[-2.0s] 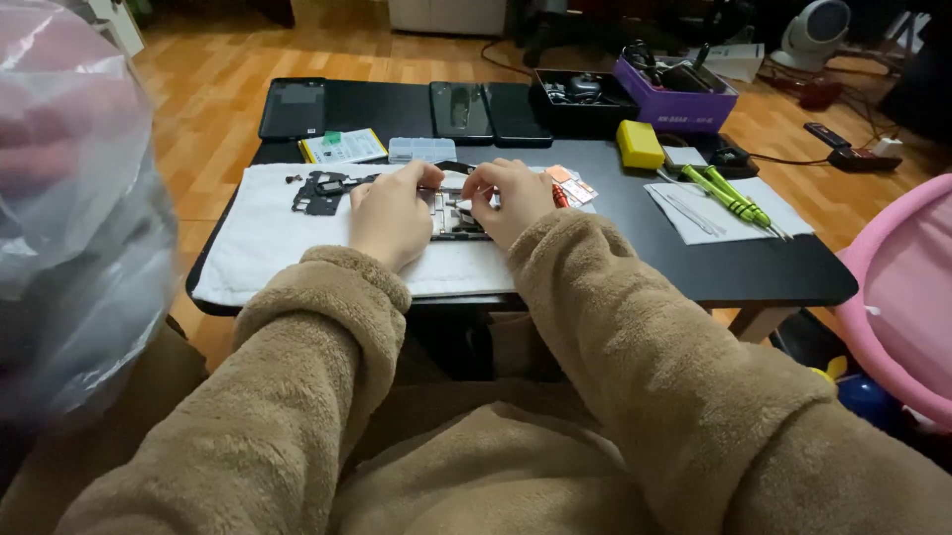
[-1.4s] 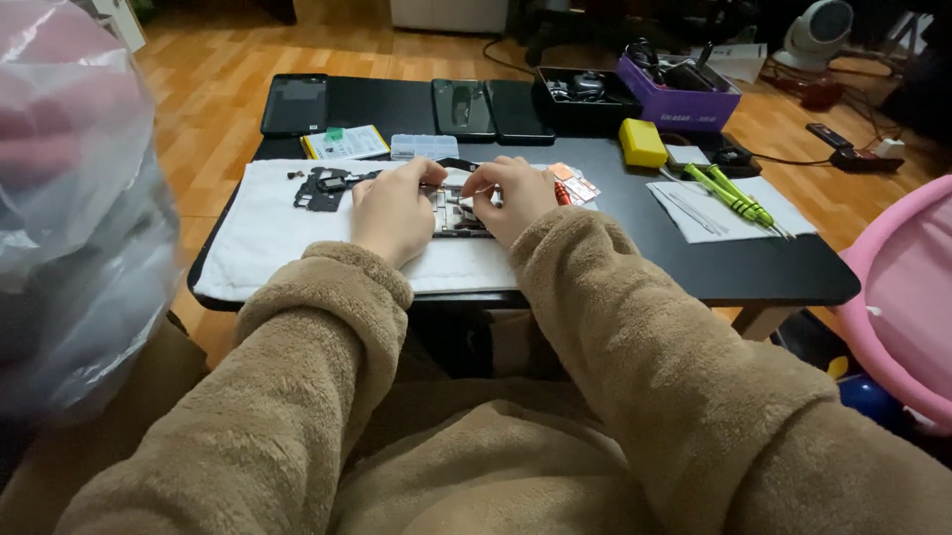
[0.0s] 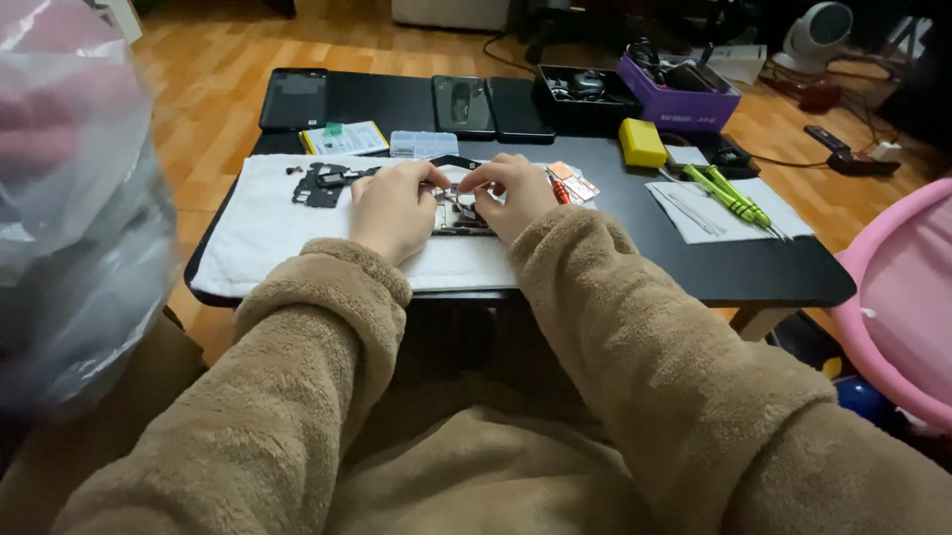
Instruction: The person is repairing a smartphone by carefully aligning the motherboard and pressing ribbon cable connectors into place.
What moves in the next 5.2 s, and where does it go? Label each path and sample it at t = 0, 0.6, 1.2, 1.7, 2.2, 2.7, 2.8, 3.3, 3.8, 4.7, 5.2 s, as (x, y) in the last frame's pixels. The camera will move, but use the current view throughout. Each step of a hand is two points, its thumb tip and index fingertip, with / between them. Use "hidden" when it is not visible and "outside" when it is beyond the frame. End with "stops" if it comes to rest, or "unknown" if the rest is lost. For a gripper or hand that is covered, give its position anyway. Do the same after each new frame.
left hand: (423, 191)/(448, 191) (425, 191)/(448, 189) (405, 186)/(440, 173) (408, 185)/(440, 174) (422, 187)/(449, 190) (429, 190)/(454, 197) stops
right hand: (477, 192)/(461, 189) (472, 190)/(458, 183) (470, 191)/(463, 189) (478, 195)/(470, 192) (476, 198)/(468, 194) (477, 192)/(468, 178) (475, 193)/(472, 176) (482, 187)/(477, 170) (481, 194)/(475, 189) stops

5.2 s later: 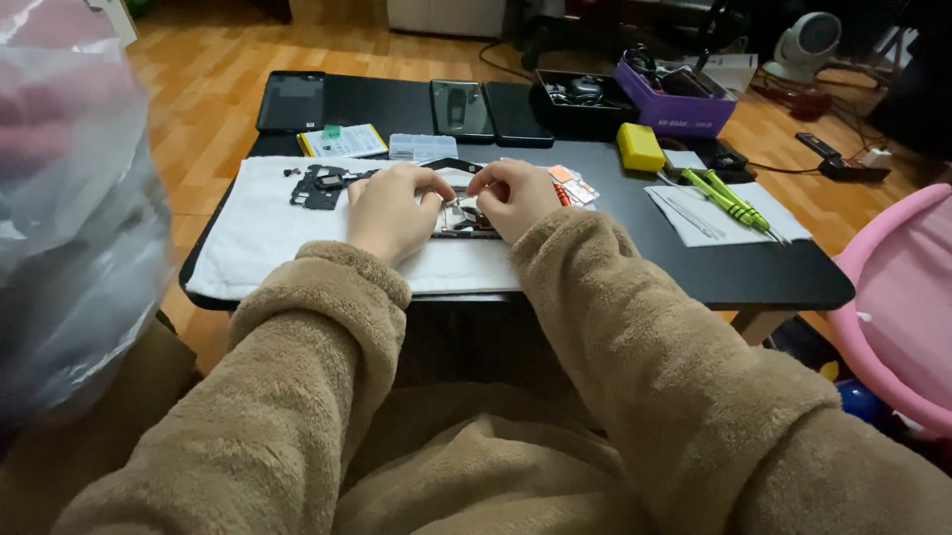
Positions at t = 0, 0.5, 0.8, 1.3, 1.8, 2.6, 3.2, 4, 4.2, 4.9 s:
left hand: (431, 196)/(453, 204) (431, 196)/(455, 204) (430, 196)/(454, 202) (429, 194)/(451, 189) (430, 197)/(448, 194) (434, 192)/(446, 178) (439, 186)/(451, 193) (444, 190)/(455, 189) stops
right hand: (487, 192)/(468, 189) (488, 191)/(467, 187) (484, 185)/(467, 179) (491, 178)/(475, 176) stops

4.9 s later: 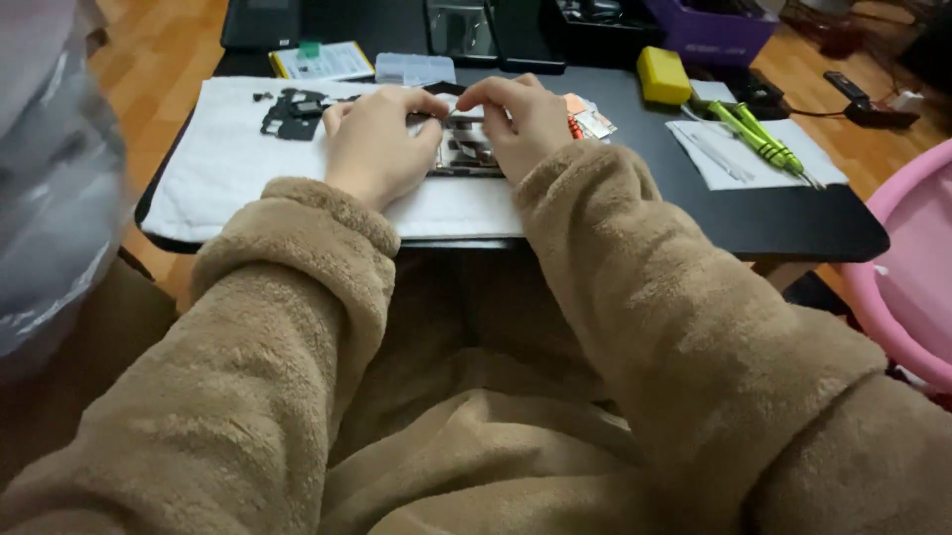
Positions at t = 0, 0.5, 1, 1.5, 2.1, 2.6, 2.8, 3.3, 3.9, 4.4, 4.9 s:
left hand: (435, 118)/(452, 115) (432, 127)/(447, 118) (430, 127)/(445, 121) (432, 117)/(450, 121) (391, 115)/(427, 106) (393, 116)/(431, 107) (398, 117)/(433, 111) (401, 123)/(431, 115) stops

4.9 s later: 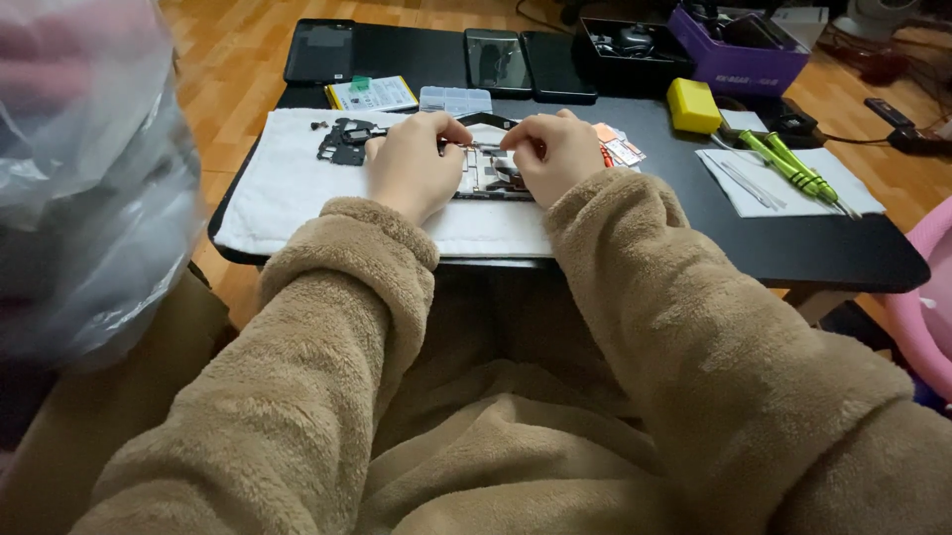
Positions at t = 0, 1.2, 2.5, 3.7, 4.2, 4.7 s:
right hand: (521, 144)/(505, 146) (522, 144)/(504, 145) (520, 146)/(504, 147) (522, 148)/(505, 147) (525, 141)/(510, 137) (551, 141)/(534, 138)

